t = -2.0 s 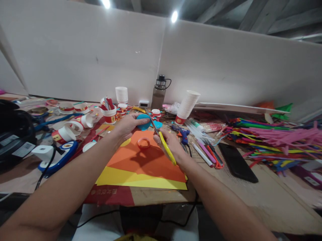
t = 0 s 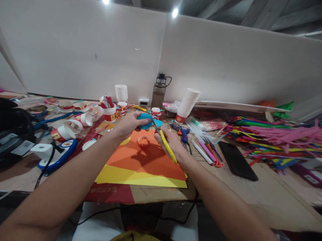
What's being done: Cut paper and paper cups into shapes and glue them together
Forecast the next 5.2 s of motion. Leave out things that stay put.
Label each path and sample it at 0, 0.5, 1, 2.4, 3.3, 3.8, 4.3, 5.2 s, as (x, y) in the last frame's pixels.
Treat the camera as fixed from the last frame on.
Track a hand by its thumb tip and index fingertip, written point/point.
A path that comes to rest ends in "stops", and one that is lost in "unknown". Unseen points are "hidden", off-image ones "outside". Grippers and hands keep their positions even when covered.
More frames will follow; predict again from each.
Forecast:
right hand: (153, 135)/(157, 137) (153, 135)/(158, 138) (153, 134)/(157, 137) (153, 135)/(158, 138) (153, 135)/(157, 137) (153, 136)/(157, 137) (153, 135)/(158, 138) (160, 129)/(163, 133)

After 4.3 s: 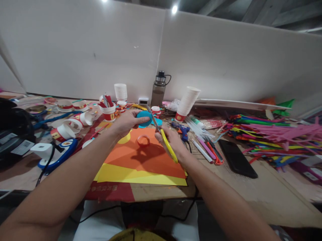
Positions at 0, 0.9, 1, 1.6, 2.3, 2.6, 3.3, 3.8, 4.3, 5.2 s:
yellow-handled scissors: (162, 131) (166, 128) (167, 127) (161, 136) (160, 152) stops
blue paper circle: (144, 118) (144, 119) (142, 120) (138, 123) (135, 121) (135, 122) (147, 132) (145, 141) (145, 142) (146, 137)
left hand: (150, 119)/(148, 120) (149, 117)/(149, 116) (147, 118)/(146, 117) (144, 121)/(138, 120) (140, 119)/(133, 118) (140, 119)/(135, 119) (147, 134)/(149, 134) (142, 139)/(143, 138) (138, 148)/(144, 139) (144, 145)/(148, 132)
right hand: (152, 134)/(157, 136) (159, 128)/(163, 132) (160, 129)/(163, 131) (161, 141)/(165, 135) (152, 143)/(152, 146) (149, 135)/(151, 134) (151, 127)/(153, 129) (150, 139)/(151, 138) (150, 140)/(149, 138) (150, 136)/(150, 134)

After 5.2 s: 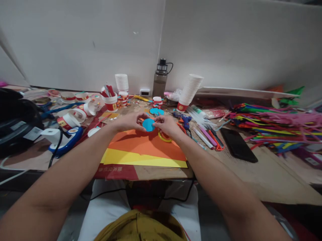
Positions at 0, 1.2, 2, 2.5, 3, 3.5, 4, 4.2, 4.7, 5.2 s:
yellow-handled scissors: (164, 135) (164, 135) (164, 135) (164, 135) (164, 135) (162, 128) (160, 118) stops
blue paper circle: (148, 125) (145, 113) (141, 121) (142, 138) stops
short orange paper cup piece: (148, 132) (148, 132) (148, 132) (150, 116) (144, 114) (139, 113) (135, 109) (139, 106) (142, 108) (142, 104)
left hand: (146, 132)/(150, 120) (149, 109)/(146, 108) (148, 115)/(144, 120) (149, 121)/(147, 128) (148, 115)/(149, 111) (143, 111)/(143, 109) (139, 107)/(138, 104) (144, 103)/(141, 97) (141, 101)/(145, 97) (137, 95)/(142, 93)
right hand: (153, 124)/(153, 123) (162, 118)/(163, 117) (158, 126)/(156, 120) (156, 120)/(154, 119) (157, 117)/(153, 113) (164, 128)/(168, 123) (162, 123)/(159, 107) (162, 123)/(159, 108) (156, 121)/(157, 114) (157, 121)/(158, 114)

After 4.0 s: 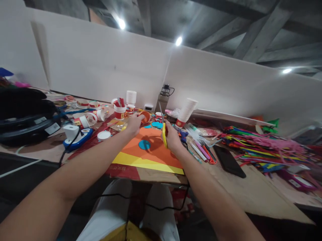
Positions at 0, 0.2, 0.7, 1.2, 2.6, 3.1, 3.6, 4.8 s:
short orange paper cup piece: (145, 117) (149, 115) (152, 117) (152, 114) (153, 113) (154, 114) (152, 113) (148, 114)
left hand: (146, 117)/(145, 115) (151, 115)/(149, 109) (149, 112)/(153, 109) (147, 107)/(150, 107) (149, 107)/(151, 108) (150, 109)/(155, 109) (144, 103)/(151, 109) (141, 100)/(151, 112)
right hand: (163, 133)/(162, 120) (163, 134)/(161, 120) (158, 131)/(159, 126) stops

